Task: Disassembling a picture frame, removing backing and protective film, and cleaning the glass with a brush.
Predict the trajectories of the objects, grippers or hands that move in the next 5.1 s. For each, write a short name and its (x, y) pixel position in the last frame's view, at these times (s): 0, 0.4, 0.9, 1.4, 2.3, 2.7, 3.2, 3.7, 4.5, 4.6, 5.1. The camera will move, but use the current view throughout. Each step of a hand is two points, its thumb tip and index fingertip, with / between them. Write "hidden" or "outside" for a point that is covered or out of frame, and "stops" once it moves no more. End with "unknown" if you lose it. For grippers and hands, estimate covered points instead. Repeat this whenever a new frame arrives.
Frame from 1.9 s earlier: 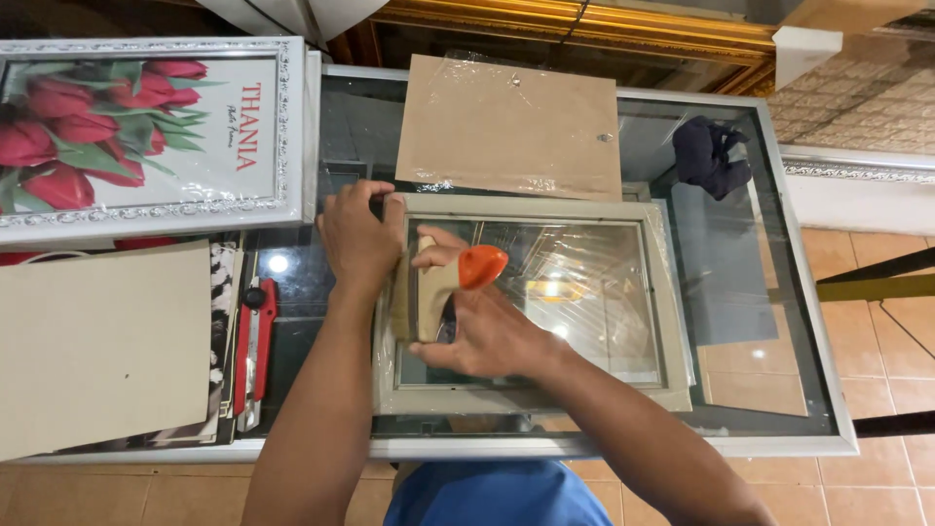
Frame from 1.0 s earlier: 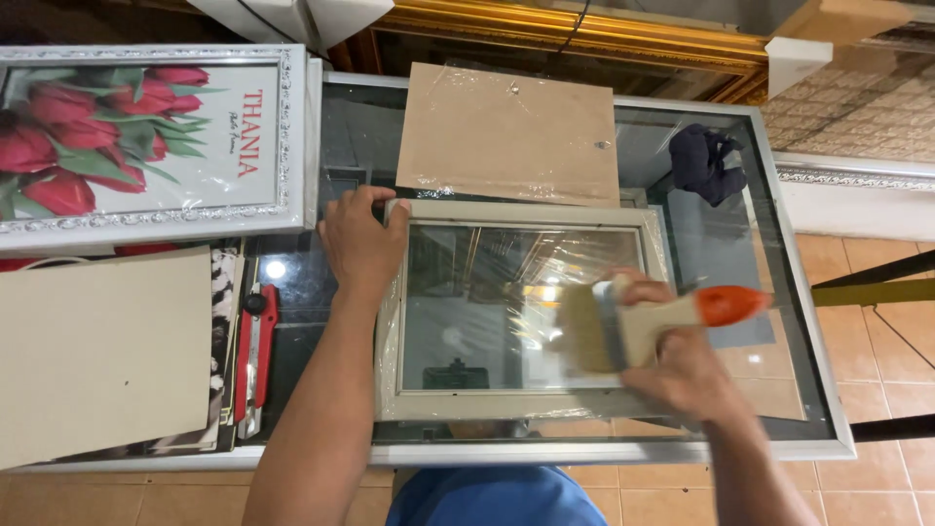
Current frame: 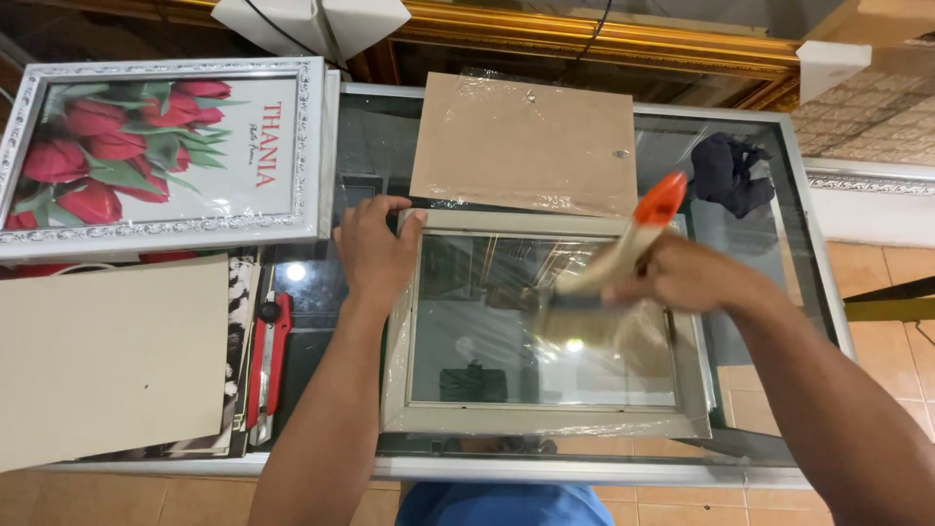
wide paintbrush with orange-tipped handle: (614, 266) (555, 341) (513, 287) (467, 413) (505, 262) (632, 226) (467, 218) (489, 257) (421, 270) (391, 245) (558, 313)
left hand: (418, 216)/(408, 209) (415, 220)/(410, 209) (417, 218)/(411, 209) (403, 216)/(406, 202) (514, 250)/(500, 226) (641, 218)/(643, 203) (479, 210)/(485, 206) (495, 247)/(496, 240) (442, 266)/(436, 258) (418, 248)/(408, 242) (561, 320)/(566, 306)
right hand: (620, 300)/(618, 290) (564, 358)/(562, 345) (526, 318)/(513, 296) (478, 421)/(452, 391) (707, 211)/(695, 196) (699, 199)/(661, 208) (674, 204)/(657, 215) (667, 210)/(658, 219) (685, 200)/(660, 214) stops

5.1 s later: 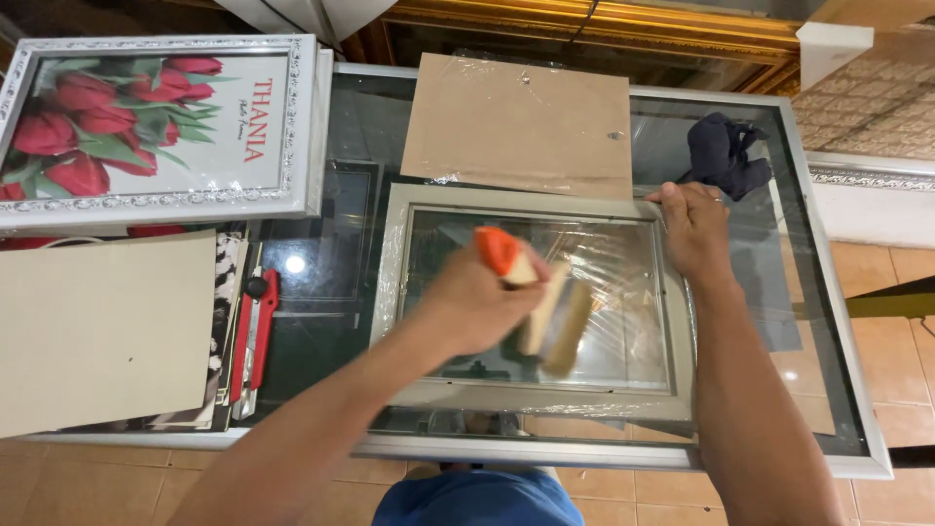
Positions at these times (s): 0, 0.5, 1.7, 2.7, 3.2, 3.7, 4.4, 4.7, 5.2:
wide paintbrush with orange-tipped handle: (535, 289) (472, 285) (490, 252) (364, 181) (585, 225) (551, 227) (458, 204) (607, 266) (536, 258)
left hand: (537, 295)/(544, 283) (477, 293)/(484, 279) (493, 258)/(498, 243) (387, 188)/(389, 179) (586, 219)/(584, 209) (552, 225)/(551, 214) (468, 208)/(466, 195) (607, 268)/(607, 257) (541, 266)/(546, 253)
right hand: (669, 187)/(649, 199) (664, 193)/(651, 203) (696, 184)/(650, 197) (713, 177)/(663, 184) (726, 179)/(666, 184) (713, 180)/(660, 186) (714, 176)/(662, 183) (716, 180)/(667, 179) (709, 182)/(666, 181)

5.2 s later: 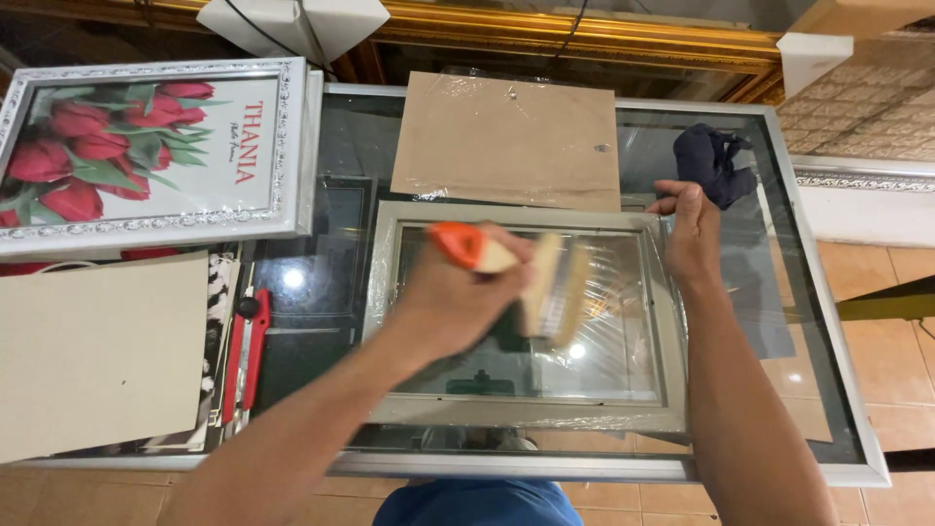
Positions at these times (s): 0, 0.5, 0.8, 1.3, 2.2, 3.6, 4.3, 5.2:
wide paintbrush with orange-tipped handle: (519, 272) (339, 280) (409, 306) (483, 333) (549, 178) (625, 176) (616, 191) (384, 198)
left hand: (523, 280)/(530, 266) (347, 282)/(347, 256) (413, 302)/(416, 287) (495, 315)/(496, 301) (558, 198)/(552, 171) (639, 203)/(626, 190) (623, 173)/(609, 160) (391, 208)/(389, 191)
right hand: (698, 186)/(655, 186) (697, 184)/(658, 185) (697, 183)/(662, 186) (695, 182)/(661, 185) (694, 184)/(654, 184) (696, 181)/(655, 181) (715, 177)/(664, 176) (700, 177)/(658, 178)

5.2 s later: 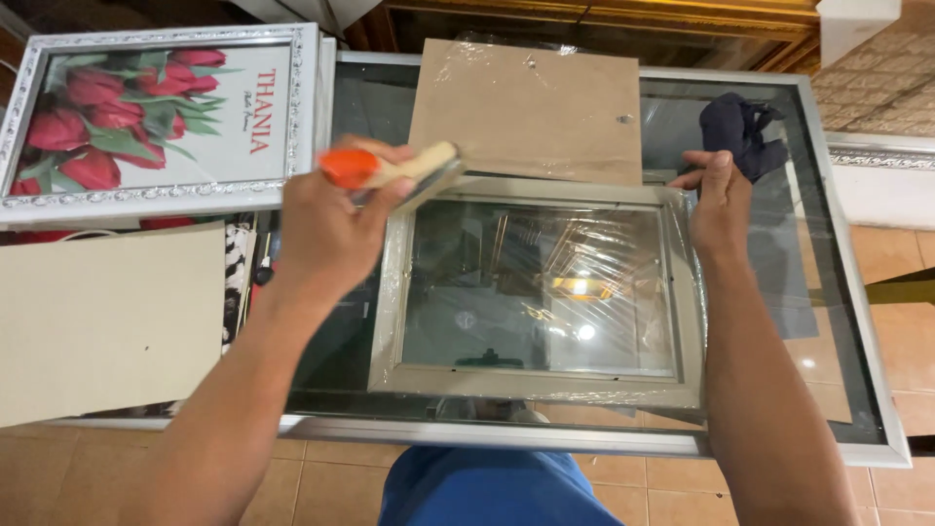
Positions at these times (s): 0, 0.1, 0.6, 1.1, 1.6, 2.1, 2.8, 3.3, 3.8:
wide paintbrush with orange-tipped handle: (400, 172) (444, 205) (436, 382) (508, 266) (568, 395) (576, 326) (641, 388) (668, 318) (613, 312)
beige picture frame with glass and plastic film: (539, 288) (538, 287) (545, 289) (541, 285) (533, 288) (530, 291) (530, 290) (527, 285) (518, 291)
left hand: (407, 182)/(405, 165) (453, 214)/(457, 204) (460, 402)/(451, 386) (525, 284)/(530, 269) (585, 405)/(571, 379) (580, 340)/(607, 331) (642, 377)/(658, 363) (663, 308)/(697, 315) (594, 301)/(581, 277)
right hand: (725, 156)/(680, 159) (728, 157)/(681, 158) (733, 155)/(689, 159) (731, 153)/(686, 157) (724, 155)/(682, 160) (720, 155)/(674, 160) (719, 155)/(677, 160) (744, 148)/(682, 147) (612, 338)/(603, 314)

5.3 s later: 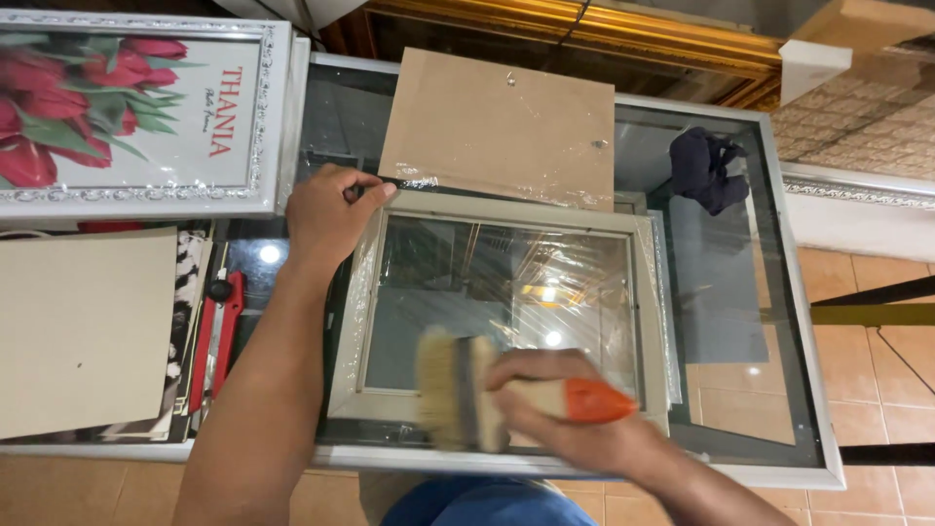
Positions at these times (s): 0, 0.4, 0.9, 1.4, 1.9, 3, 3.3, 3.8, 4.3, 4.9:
wide paintbrush with orange-tipped handle: (519, 396) (634, 349) (669, 323) (512, 263) (478, 233) (659, 203) (560, 261) (479, 264) (419, 349) (456, 237)
left hand: (387, 196)/(376, 195) (380, 191)/(372, 189) (383, 198)/(378, 193) (370, 192)/(371, 180) (353, 183)/(361, 177) (382, 191)/(373, 191) (382, 192)/(372, 194) (379, 195)/(374, 195) (367, 191)/(360, 174) (371, 198)/(368, 192)
right hand: (506, 408)/(495, 399) (598, 361)/(597, 348) (658, 328)/(644, 331) (505, 272)/(493, 258) (464, 239)/(456, 226) (654, 235)/(626, 207) (577, 281)/(546, 265) (500, 279)/(469, 271) (430, 362)/(385, 339) (443, 237)/(448, 211)

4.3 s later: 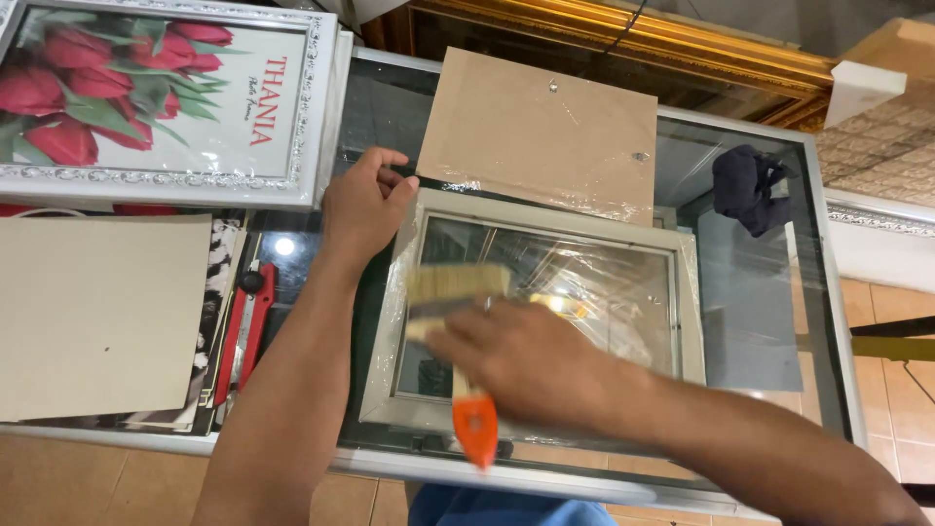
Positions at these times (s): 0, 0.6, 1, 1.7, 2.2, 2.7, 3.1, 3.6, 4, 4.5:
wide paintbrush with orange-tipped handle: (466, 351) (506, 240) (749, 264) (781, 372) (686, 301) (609, 447) (535, 263) (466, 268) (512, 349) (501, 234)
left hand: (412, 188)/(405, 170) (415, 195)/(412, 190) (413, 192)/(409, 193) (415, 191)/(412, 194) (420, 190)/(414, 191) (420, 194)/(416, 191) (423, 192)/(415, 189) (405, 183)/(407, 167) (441, 173)/(484, 178) (520, 233)/(500, 214)
right hand: (475, 364)/(434, 338) (495, 240)/(498, 213) (725, 270)/(723, 257) (764, 370)/(755, 349) (700, 312)/(673, 294) (608, 450)/(592, 446) (543, 291)/(519, 263) (458, 289)/(444, 271) (511, 374)/(511, 352) (742, 230)/(700, 210)

